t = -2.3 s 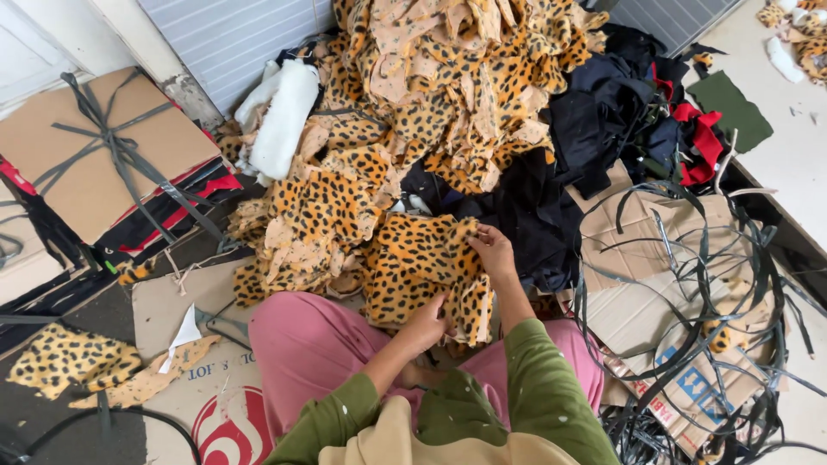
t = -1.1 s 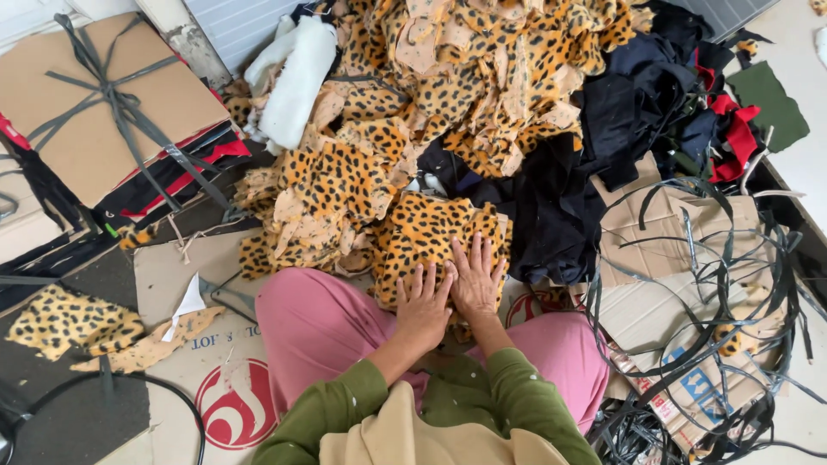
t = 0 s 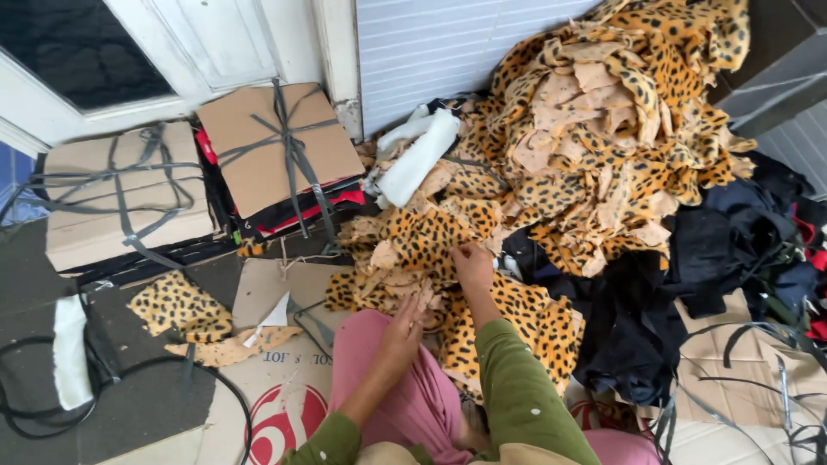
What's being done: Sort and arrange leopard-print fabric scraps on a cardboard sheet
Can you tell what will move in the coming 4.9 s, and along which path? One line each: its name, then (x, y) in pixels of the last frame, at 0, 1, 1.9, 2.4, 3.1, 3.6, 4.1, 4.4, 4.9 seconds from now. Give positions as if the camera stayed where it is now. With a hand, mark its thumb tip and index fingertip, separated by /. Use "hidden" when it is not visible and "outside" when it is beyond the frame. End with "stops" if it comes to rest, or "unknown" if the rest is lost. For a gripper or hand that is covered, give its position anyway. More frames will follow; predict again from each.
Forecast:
leopard-print fabric scrap: (437, 265) (495, 370) (528, 399) (541, 388) (544, 378) (532, 380) (532, 387) (530, 385) (530, 393)
left hand: (421, 321)/(416, 291) (466, 366)/(456, 329) (512, 401)/(506, 385) (522, 399)/(520, 379) (521, 381)/(508, 351) (510, 358)/(506, 343) (522, 368)/(517, 348) (516, 368)/(514, 359) (510, 373)/(510, 366)
right hand: (446, 251)/(454, 251) (507, 387)/(500, 354) (557, 399)/(537, 398) (569, 370)/(556, 365) (546, 362)/(535, 345) (523, 347)/(535, 303) (519, 383)/(519, 324) (509, 387)/(513, 314) (506, 393)/(505, 322)

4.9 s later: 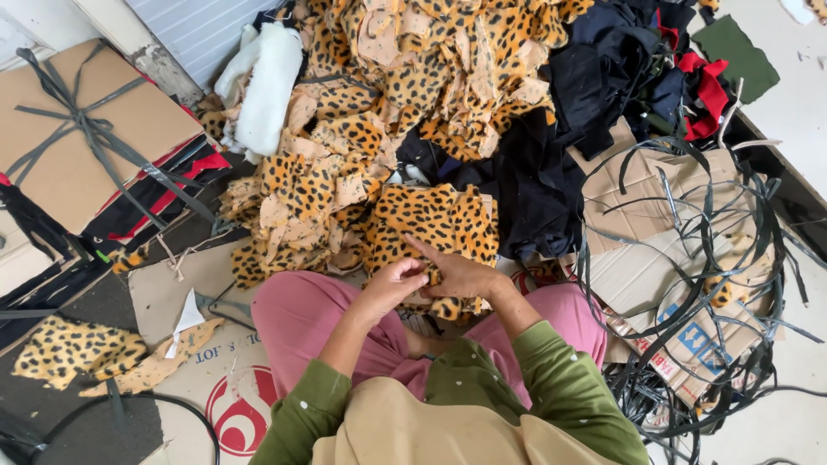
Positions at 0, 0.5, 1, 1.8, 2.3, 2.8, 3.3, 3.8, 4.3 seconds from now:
leopard-print fabric scrap: (446, 291) (445, 293) (454, 280) (437, 276) (429, 276) (424, 269) stops
left hand: (428, 280)/(428, 272) (423, 281)/(427, 267) (416, 275)/(412, 261) (412, 287)/(399, 253) (387, 270)/(376, 244) (421, 258)/(414, 229) (424, 264)/(416, 237) (332, 246)/(308, 218) (310, 234)/(319, 227)
right hand: (416, 302)/(399, 235) (412, 309)/(402, 250) (488, 283)/(487, 276) (449, 262)/(451, 233) (423, 275)/(421, 268) (424, 249)/(423, 227) (425, 249)/(422, 227) (350, 207)/(346, 177) (317, 261)/(312, 257)

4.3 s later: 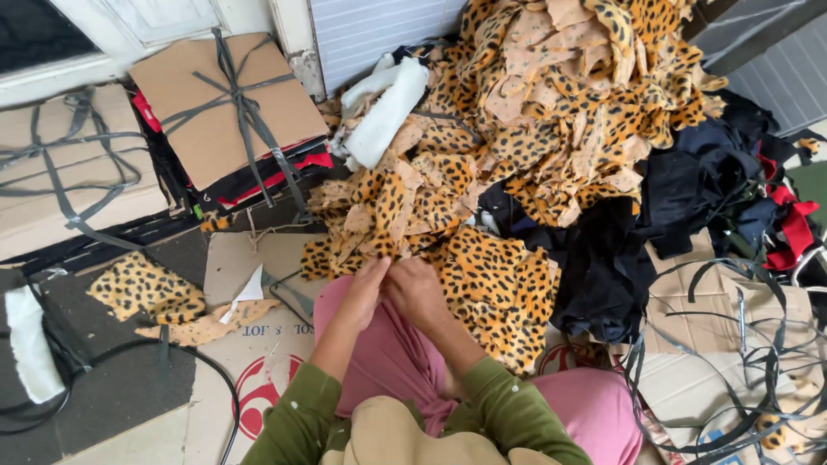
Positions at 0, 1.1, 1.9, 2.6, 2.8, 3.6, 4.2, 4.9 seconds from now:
leopard-print fabric scrap: (398, 239) (501, 317) (494, 316) (499, 314) (501, 312) (495, 301) stops
left hand: (396, 255)/(400, 250) (460, 316)/(471, 295) (464, 330)/(479, 301) (463, 348)/(466, 318) (461, 338)/(455, 309) (475, 336)/(477, 306) (428, 285)/(421, 254) (410, 247)/(404, 242)
right hand: (387, 280)/(385, 275) (545, 301)/(541, 302) (521, 289)/(523, 302) (523, 299)/(528, 295) (540, 304)/(560, 294) (479, 311)/(484, 287) (451, 268)/(456, 245) (419, 237)/(429, 223)

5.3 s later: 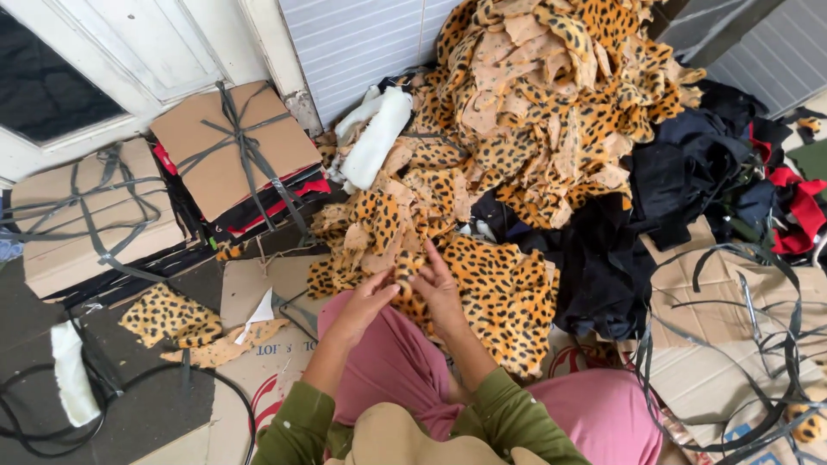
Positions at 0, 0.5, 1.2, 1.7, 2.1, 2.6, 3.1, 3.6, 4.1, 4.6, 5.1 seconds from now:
leopard-print fabric scrap: (408, 274) (459, 309) (485, 323) (493, 310) (503, 282) stops
leopard-print fabric scrap: hidden hidden hidden hidden hidden hidden hidden hidden (403, 245) (388, 242) (401, 282)
left hand: (401, 288)/(394, 268) (455, 317)/(453, 288) (477, 333)/(472, 307) (479, 314)/(482, 292) (493, 299)/(494, 270) (493, 310)/(491, 277) (487, 300)/(485, 274) (484, 296)/(479, 270) (406, 280)/(397, 248) (391, 276)/(378, 245) (392, 284)/(396, 264)
right hand: (408, 278)/(427, 240) (473, 286)/(489, 263) (490, 327)/(496, 285) (506, 309)/(521, 283) (535, 267)/(548, 247) (541, 269)/(552, 273) (493, 284)/(510, 265) (493, 282)/(507, 264) (406, 257)/(406, 254) (381, 258)/(386, 258) (420, 245)/(385, 260)

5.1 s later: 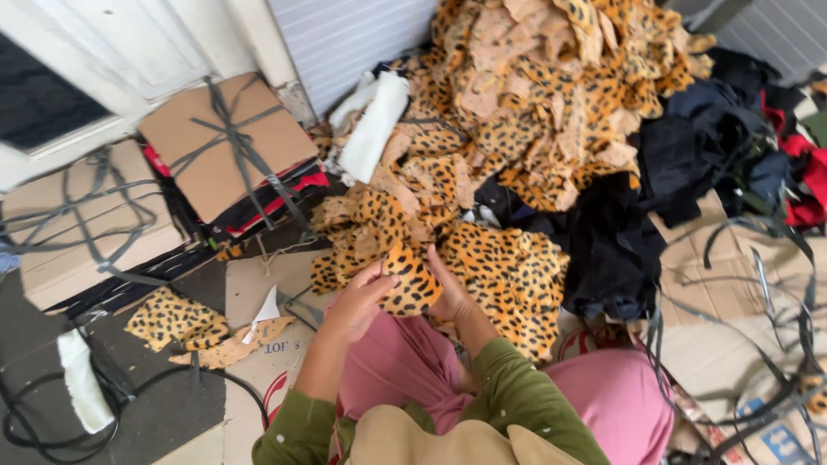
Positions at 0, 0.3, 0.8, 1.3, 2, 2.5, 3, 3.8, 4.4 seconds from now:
leopard-print fabric scrap: (408, 278) (444, 290) (501, 262) (486, 257) (486, 249) stops
left hand: (400, 282)/(403, 261) (439, 293)/(440, 271) (488, 269)/(490, 239) (467, 252)/(466, 226) (478, 253)/(473, 227) (482, 254)/(476, 230) (469, 290)/(461, 264) (413, 284)/(401, 254) (389, 278)/(377, 247)
right hand: (427, 240)/(391, 256) (465, 270)/(446, 275) (524, 253)/(526, 246) (516, 253)/(529, 235) (485, 254)/(497, 234) (487, 255)/(495, 236) (487, 283)/(490, 256) (414, 270)/(412, 255) (382, 271)/(384, 263)

